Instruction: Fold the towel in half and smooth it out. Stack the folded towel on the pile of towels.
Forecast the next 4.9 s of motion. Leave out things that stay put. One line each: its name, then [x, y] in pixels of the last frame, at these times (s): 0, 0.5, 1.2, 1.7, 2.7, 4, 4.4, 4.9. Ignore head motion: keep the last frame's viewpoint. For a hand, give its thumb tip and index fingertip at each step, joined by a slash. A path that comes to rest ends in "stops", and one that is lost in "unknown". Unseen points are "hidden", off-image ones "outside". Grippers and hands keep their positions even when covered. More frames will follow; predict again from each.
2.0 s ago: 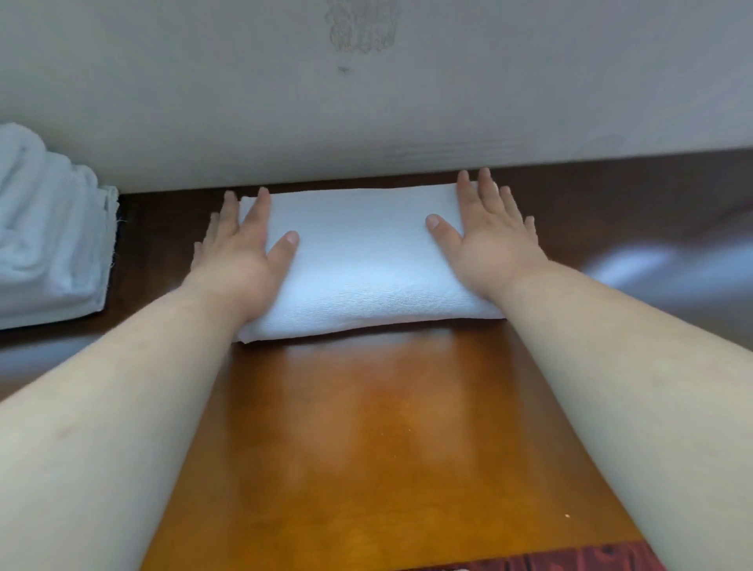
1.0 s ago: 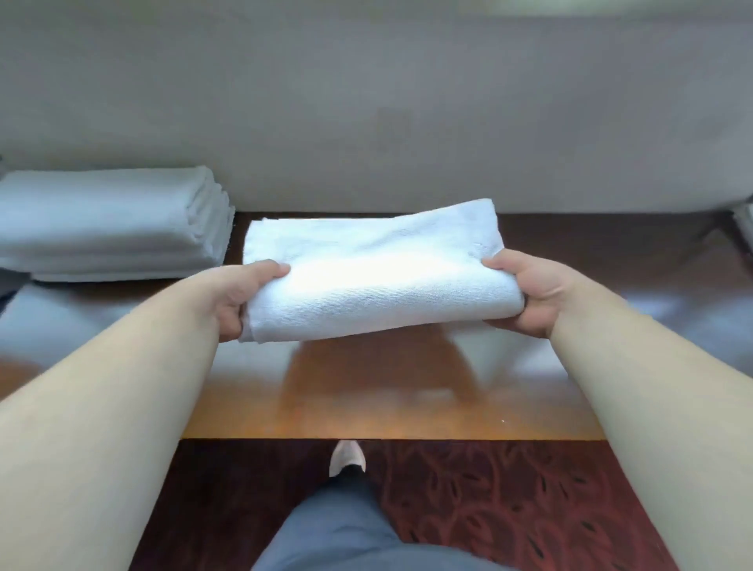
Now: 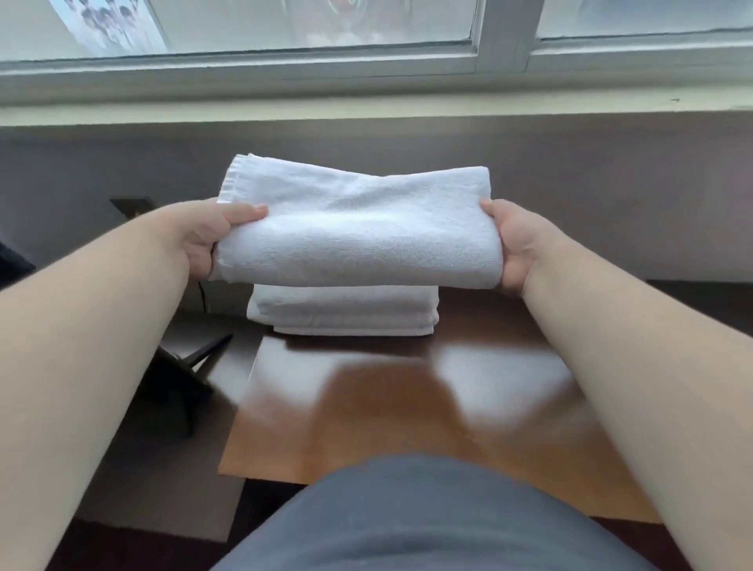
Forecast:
folded white towel: [359, 227] [342, 243] [343, 259] [349, 261] [345, 249] stops
left hand: [272, 212]/[267, 215] [270, 213]/[267, 219] [279, 240]/[264, 243] [306, 247]/[295, 225] [387, 317]/[380, 274] outside outside outside
right hand: [479, 204]/[454, 215] [427, 230]/[416, 233] [425, 237]/[434, 237] [384, 239]/[409, 221] [526, 329]/[535, 282] outside outside outside

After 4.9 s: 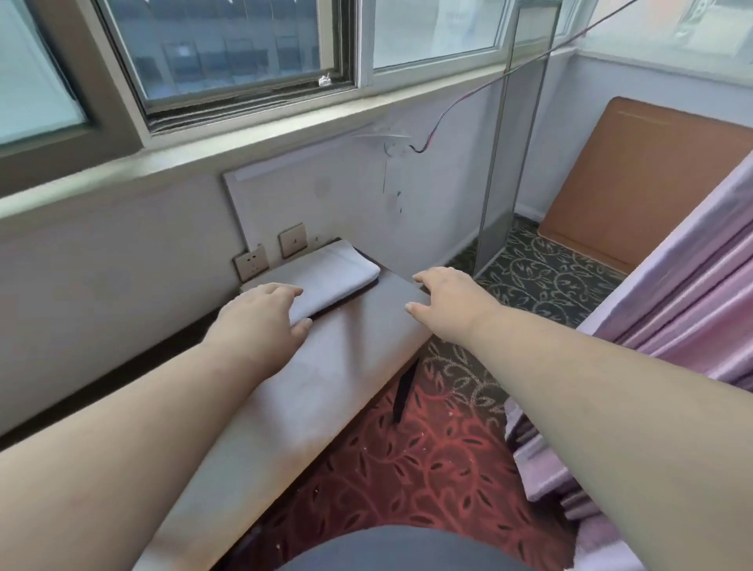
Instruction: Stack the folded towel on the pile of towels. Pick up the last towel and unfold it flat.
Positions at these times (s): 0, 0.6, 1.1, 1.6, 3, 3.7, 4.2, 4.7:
folded white towel with frayed edge: [318, 277] [318, 277] [318, 277] [309, 277] [183, 342] hidden hidden hidden
left hand: [306, 314]/[297, 283] [290, 295]/[280, 275] [296, 314]/[302, 301] [294, 303]/[291, 290] [118, 427]/[117, 397] unknown
right hand: [406, 302]/[415, 275] [353, 287]/[353, 265] [351, 290]/[337, 273] [347, 291]/[336, 274] [206, 275]/[200, 280] unknown

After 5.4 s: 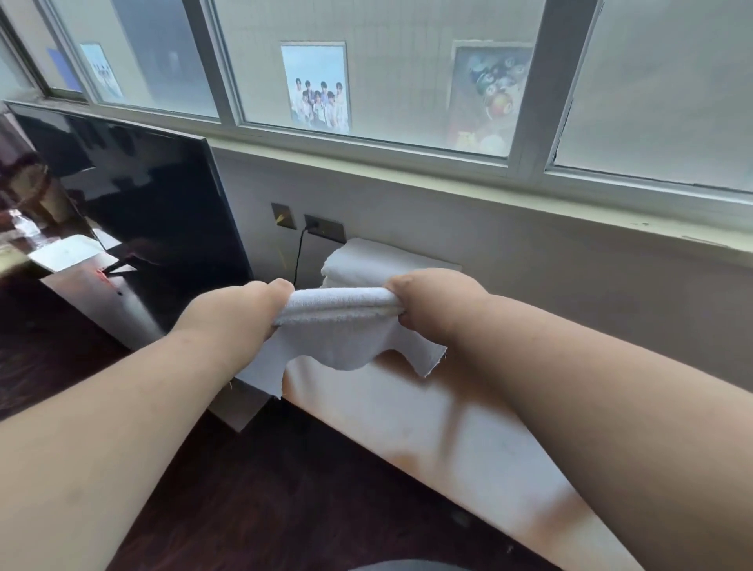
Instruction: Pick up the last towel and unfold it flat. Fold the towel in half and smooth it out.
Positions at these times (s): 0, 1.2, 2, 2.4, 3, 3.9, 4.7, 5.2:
folded white towel with frayed edge: [341, 327] [363, 210] [394, 212] [383, 254] [384, 247] [396, 259] [386, 259] [377, 253]
left hand: [251, 333]/[271, 305] [318, 192]/[332, 181] [347, 195]/[364, 180] [327, 275]/[344, 254] [404, 266]/[413, 254] [384, 295]/[409, 273] [344, 254]/[334, 245] [321, 246]/[337, 265]
right hand: [407, 308]/[401, 304] [407, 211]/[407, 208] [440, 221]/[439, 210] [413, 286]/[417, 265] [428, 266]/[429, 275] [447, 252]/[456, 261] [341, 277]/[353, 250] [354, 259]/[358, 245]

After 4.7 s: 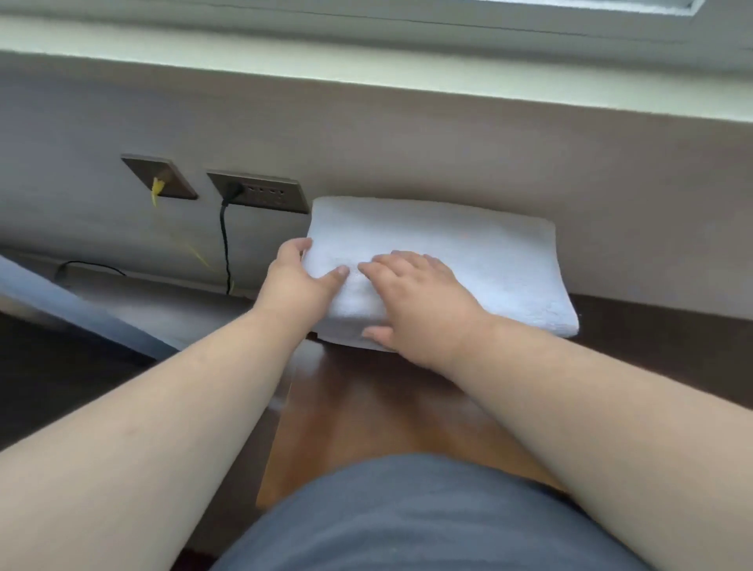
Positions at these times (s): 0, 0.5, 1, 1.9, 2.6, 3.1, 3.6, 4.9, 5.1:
folded white towel with frayed edge: [433, 261] [409, 260] [412, 253] [418, 238] [420, 247] [454, 254] [455, 245] [441, 260] [441, 260]
left hand: [342, 263]/[308, 240] [290, 259]/[331, 284] [288, 203]/[341, 221] [324, 174]/[342, 205] [481, 261]/[487, 247] [540, 239]/[537, 243] [488, 254]/[471, 230] [402, 209]/[393, 168] [496, 325]/[518, 272]
right hand: [365, 326]/[364, 259] [375, 279]/[366, 242] [352, 284]/[342, 239] [338, 268]/[319, 228] [530, 321]/[530, 265] [550, 236]/[532, 260] [541, 230]/[531, 225] [532, 305]/[516, 310] [503, 328]/[494, 323]

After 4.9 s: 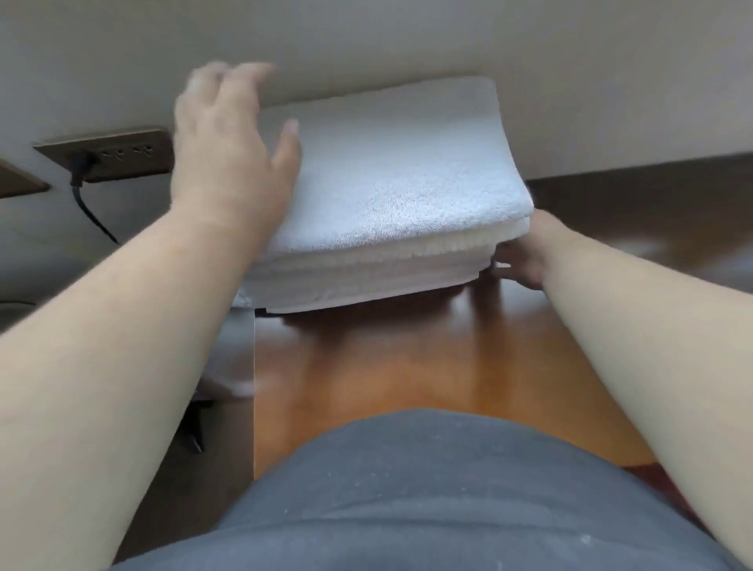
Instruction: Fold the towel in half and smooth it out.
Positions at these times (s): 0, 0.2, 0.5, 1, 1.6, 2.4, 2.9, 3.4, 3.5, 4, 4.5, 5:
folded white towel with frayed edge: [371, 171] [371, 171] [371, 171] [380, 190] [373, 186] [354, 176] stops
left hand: [293, 121]/[261, 63] [455, 243]/[467, 168] [445, 238]/[459, 172] [457, 254]/[490, 160] [464, 219]/[484, 138] [309, 182]/[308, 146] [194, 205]/[234, 224] [190, 210]/[225, 244] [210, 233]/[232, 246] [376, 225]/[352, 153] [224, 206]/[294, 153] [304, 256]/[322, 168]
right hand: [494, 205]/[478, 217] [469, 241]/[459, 238] [474, 263]/[464, 265] [486, 251]/[476, 228] [477, 259]/[489, 252] [392, 195]/[402, 157] [349, 256]/[364, 170] [368, 254]/[372, 164] [356, 250]/[368, 167] [385, 178]/[393, 150] [402, 184]/[431, 139] [390, 259]/[389, 156]

